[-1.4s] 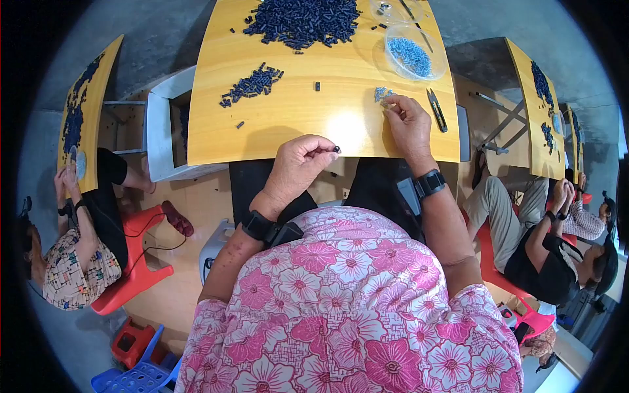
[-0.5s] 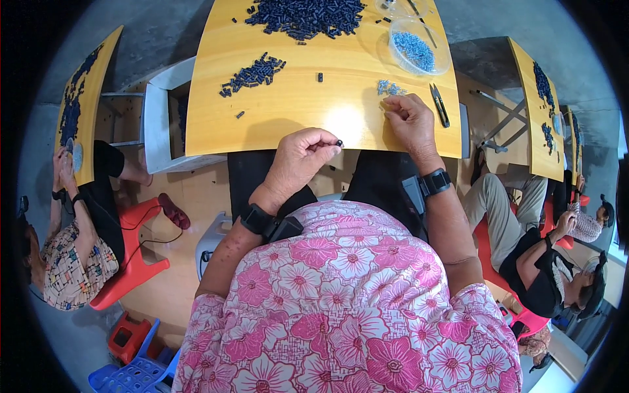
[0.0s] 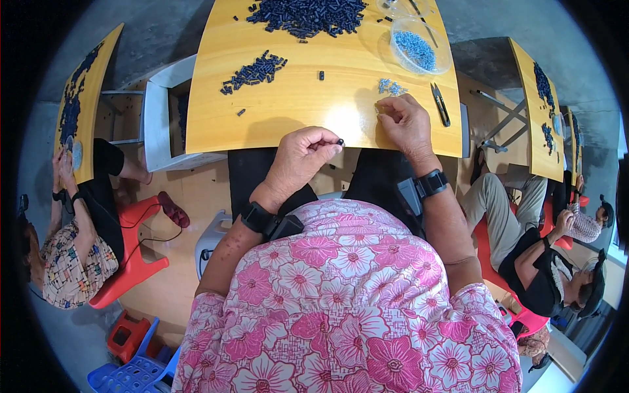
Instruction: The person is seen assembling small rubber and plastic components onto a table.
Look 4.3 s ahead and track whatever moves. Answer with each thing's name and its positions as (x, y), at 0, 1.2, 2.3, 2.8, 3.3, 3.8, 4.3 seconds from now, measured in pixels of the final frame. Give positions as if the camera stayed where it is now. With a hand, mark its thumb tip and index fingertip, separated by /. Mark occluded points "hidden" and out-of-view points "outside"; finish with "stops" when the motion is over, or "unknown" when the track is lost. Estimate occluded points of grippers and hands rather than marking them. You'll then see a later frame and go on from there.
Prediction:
dark blue cylindrical cap: hidden (339, 141) (336, 130) (335, 132) (333, 129) (327, 128) (311, 149)
tiny light blue rubber piece: (377, 110) (357, 109) (336, 125) (336, 130) hidden hidden hidden
right hand: (384, 115)/(384, 105) (367, 111)/(361, 107) (345, 126)/(343, 117) (344, 135)/(341, 124) (342, 133)/(336, 123) (337, 131)/(332, 127) (285, 116)/(273, 109)

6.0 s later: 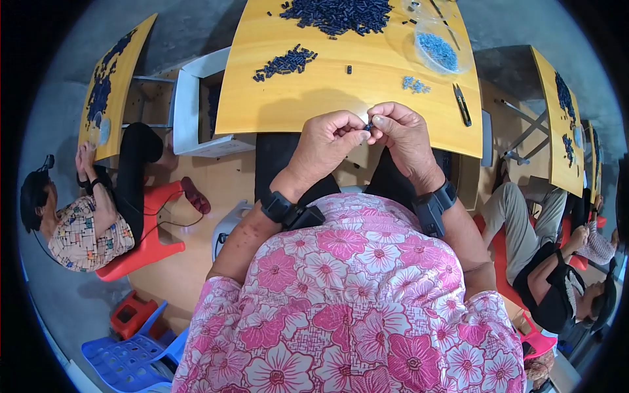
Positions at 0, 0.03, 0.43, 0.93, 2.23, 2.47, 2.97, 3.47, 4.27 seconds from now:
dark blue cylindrical cap: (367, 128) (366, 128) (365, 127) (364, 127) (363, 128) (360, 126) (358, 122) (356, 122) (352, 116)
small dark blue plastic stem: (371, 125) (370, 125) (368, 126) (368, 126) (364, 128) (362, 126) (358, 121) (356, 120) (352, 113)
left hand: (360, 134)/(361, 134) (359, 133)/(361, 134) (360, 133)/(361, 134) (358, 132)/(360, 133) (358, 135)/(360, 135) (357, 134)/(357, 135) (353, 129)/(358, 128) (352, 127)/(358, 129) (347, 124)/(349, 120)

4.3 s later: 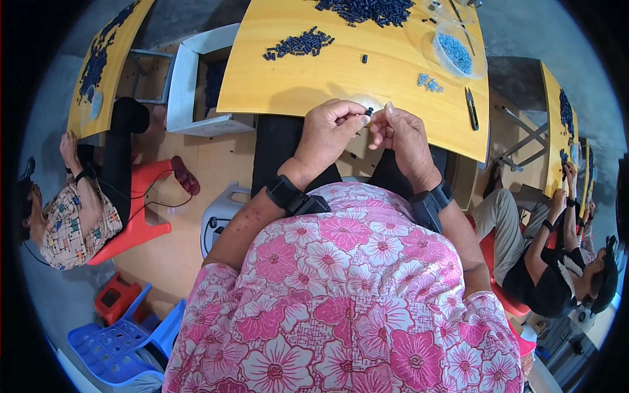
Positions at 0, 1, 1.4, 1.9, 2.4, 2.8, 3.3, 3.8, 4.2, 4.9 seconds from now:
dark blue cylindrical cap: (369, 112) (376, 116) (377, 126) (376, 127) (463, 119) hidden hidden hidden hidden hidden
small dark blue plastic stem: (371, 110) (375, 114) (377, 124) (376, 125) (464, 116) hidden hidden hidden hidden hidden
dark blue cylindrical cap: (365, 59) (365, 59) (365, 59) (365, 59) (365, 59) (365, 59) (365, 59) (365, 59) (369, 64) (376, 131)
left hand: (363, 120)/(364, 116) (375, 125)/(375, 101) (390, 140)/(386, 116) (390, 140)/(387, 115) (368, 129)/(375, 103) (370, 132)/(382, 119) (367, 126)/(378, 115) (357, 123)/(367, 111) (357, 124)/(367, 112) (363, 126)/(367, 125)
right hand: (388, 107)/(374, 118) (378, 125)/(373, 115) (376, 135)/(376, 117) (376, 136)/(376, 117) (459, 128)/(462, 115) (495, 167)/(499, 161) (476, 132)/(476, 125) (372, 72)/(377, 56) (375, 77)/(371, 72) (369, 132)/(374, 120)

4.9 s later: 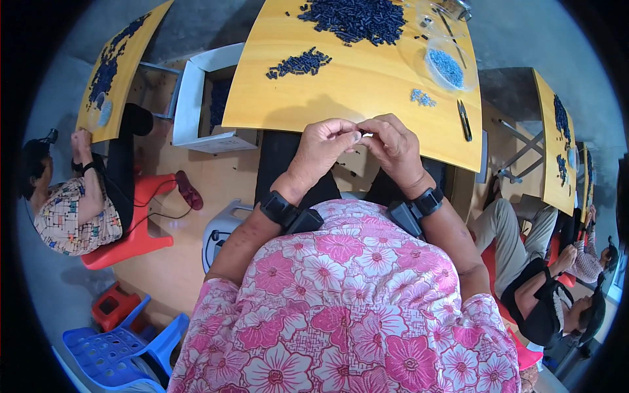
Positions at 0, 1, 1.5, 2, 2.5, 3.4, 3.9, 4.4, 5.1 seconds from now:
dark blue cylindrical cap: (366, 135) (377, 164) (374, 161) (374, 163) (377, 166) (376, 163) (375, 161) (384, 171) (387, 173)
tiny light blue rubber piece: hidden hidden hidden (419, 110) (410, 110) (406, 111) (404, 118) (387, 162) hidden
left hand: (355, 134)/(360, 134) (367, 164)/(371, 162) (365, 166)/(368, 163) (366, 166)/(368, 163) (367, 168)/(371, 166) (368, 165)/(370, 163) (369, 162)/(371, 161) (376, 169)/(377, 164) (380, 168)/(380, 165)
right hand: (360, 140)/(364, 127) (399, 146)/(399, 140) (420, 112)/(422, 103) (420, 115)/(422, 109) (411, 114)/(415, 106) (411, 116)/(410, 111) (408, 123)/(408, 118) (393, 164)/(393, 156) (395, 170)/(395, 160)

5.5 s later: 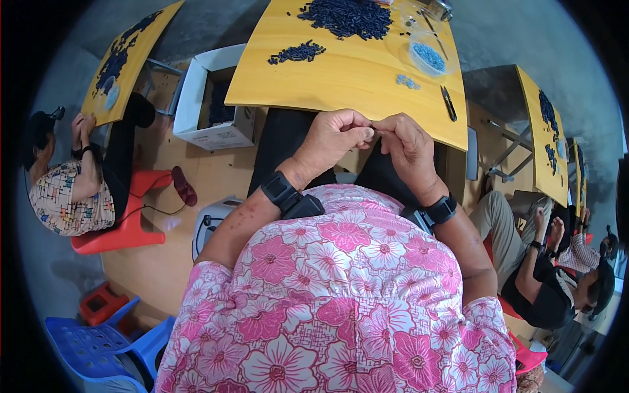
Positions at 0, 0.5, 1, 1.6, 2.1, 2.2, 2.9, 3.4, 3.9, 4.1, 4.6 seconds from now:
dark blue cylindrical cap: (372, 128) (355, 121) (350, 149) (349, 151) (348, 148) (349, 146) (350, 150) (350, 152) (349, 151) (348, 151) (344, 135)
left hand: (370, 133)/(371, 133) (355, 129)/(358, 130) (347, 153)/(350, 152) (347, 155)/(348, 155) (346, 151)/(348, 154) (346, 152)/(348, 154) (352, 158)/(355, 153) (348, 156)/(348, 157) (346, 155)/(346, 157) (346, 155)/(346, 156) (343, 140)/(344, 141)
right hand: (387, 139)/(378, 127) (369, 127)/(359, 115) (281, 92)/(270, 66) (291, 101)/(285, 69) (337, 75)/(330, 60) (326, 84)/(319, 69) (283, 119)/(265, 107) (307, 121)/(284, 108) (334, 106)/(319, 99) (343, 98)/(328, 92) (364, 105)/(355, 95)

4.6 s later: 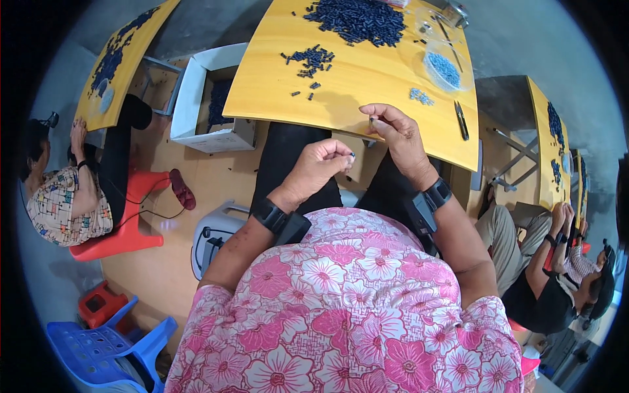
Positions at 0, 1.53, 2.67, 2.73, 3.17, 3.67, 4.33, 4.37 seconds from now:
dark blue cylindrical cap: (352, 154) (375, 151) stops
small dark blue plastic stem: (371, 120) (390, 144) (380, 153) stops
left hand: (351, 160)/(352, 161) (372, 158)/(373, 157) (369, 161)/(369, 159) stops
right hand: (375, 124)/(366, 113) (394, 147)/(384, 135) (390, 152)/(387, 146) (390, 152)/(387, 146) (387, 152)/(383, 146) stops

